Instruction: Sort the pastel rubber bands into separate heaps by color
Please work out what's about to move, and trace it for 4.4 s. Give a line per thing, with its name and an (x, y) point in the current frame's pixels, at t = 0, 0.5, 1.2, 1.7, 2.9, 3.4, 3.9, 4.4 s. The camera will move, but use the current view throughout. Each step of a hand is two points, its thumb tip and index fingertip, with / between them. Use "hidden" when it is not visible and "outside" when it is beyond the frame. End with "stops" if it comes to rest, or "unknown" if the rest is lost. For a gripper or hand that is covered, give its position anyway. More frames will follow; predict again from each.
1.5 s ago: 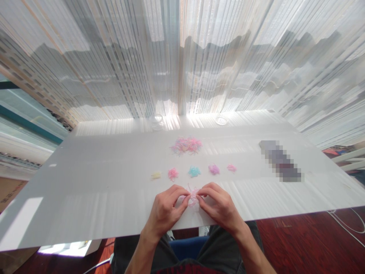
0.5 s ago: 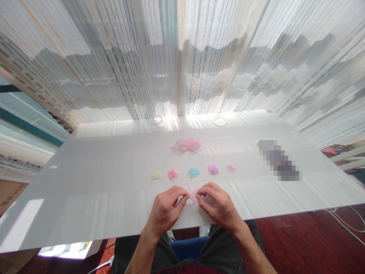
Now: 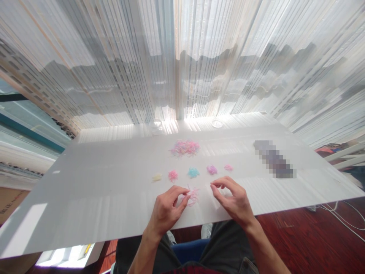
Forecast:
light pink rubber band: (210, 185) (230, 168) hidden hidden hidden hidden hidden hidden
right hand: (213, 184)/(212, 187) (232, 167)/(232, 169) (210, 187)/(206, 187) (197, 193)/(193, 193) (197, 196)/(193, 195) (197, 195)/(194, 195) (200, 191)/(196, 193) (197, 194)/(194, 194)

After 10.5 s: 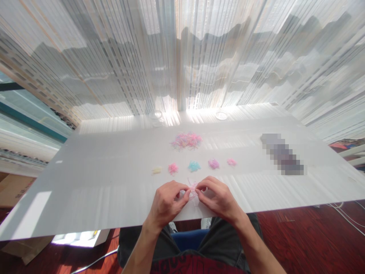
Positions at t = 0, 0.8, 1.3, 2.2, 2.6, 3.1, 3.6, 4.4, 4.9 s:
left hand: (189, 191)/(190, 192) (188, 191)/(189, 192) (188, 190)/(189, 191) (189, 190)/(190, 190) (189, 190)/(190, 191) (188, 190)/(189, 191) (188, 190)/(190, 191) (168, 171)/(170, 170) (169, 172)/(169, 171)

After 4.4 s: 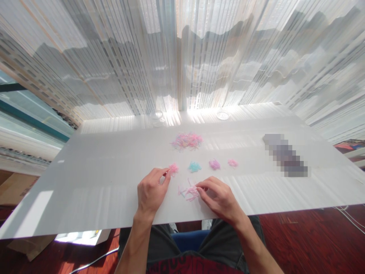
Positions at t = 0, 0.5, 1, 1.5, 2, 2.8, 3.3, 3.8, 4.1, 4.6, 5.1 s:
left hand: (168, 171)/(170, 170) (170, 172)/(170, 171) (171, 176)/(174, 174) (182, 190)/(185, 188) (180, 192)/(186, 184) (176, 190)/(180, 183) (173, 186)/(176, 178) (174, 185)/(176, 178) (178, 187)/(181, 182) (184, 189)/(185, 185) (185, 190)/(186, 186)
right hand: (199, 188)/(196, 189) (199, 188)/(197, 190) (200, 188)/(197, 190) (197, 190)/(193, 187) (195, 189)/(191, 186) (186, 190)/(183, 190) (188, 189)/(184, 189) (188, 189)/(187, 190) (194, 187)/(193, 189) (198, 187)/(195, 189) (194, 188)/(192, 192)

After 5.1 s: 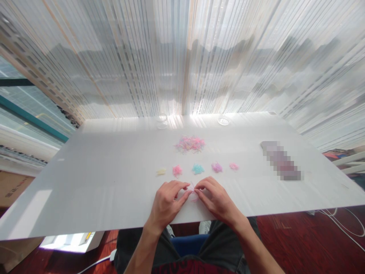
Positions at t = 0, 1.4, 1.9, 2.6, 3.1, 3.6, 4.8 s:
right hand: (198, 189)/(196, 193) (245, 167)/(245, 169) (239, 167)/(239, 168) (209, 185)/(204, 184) (195, 190)/(192, 190) stops

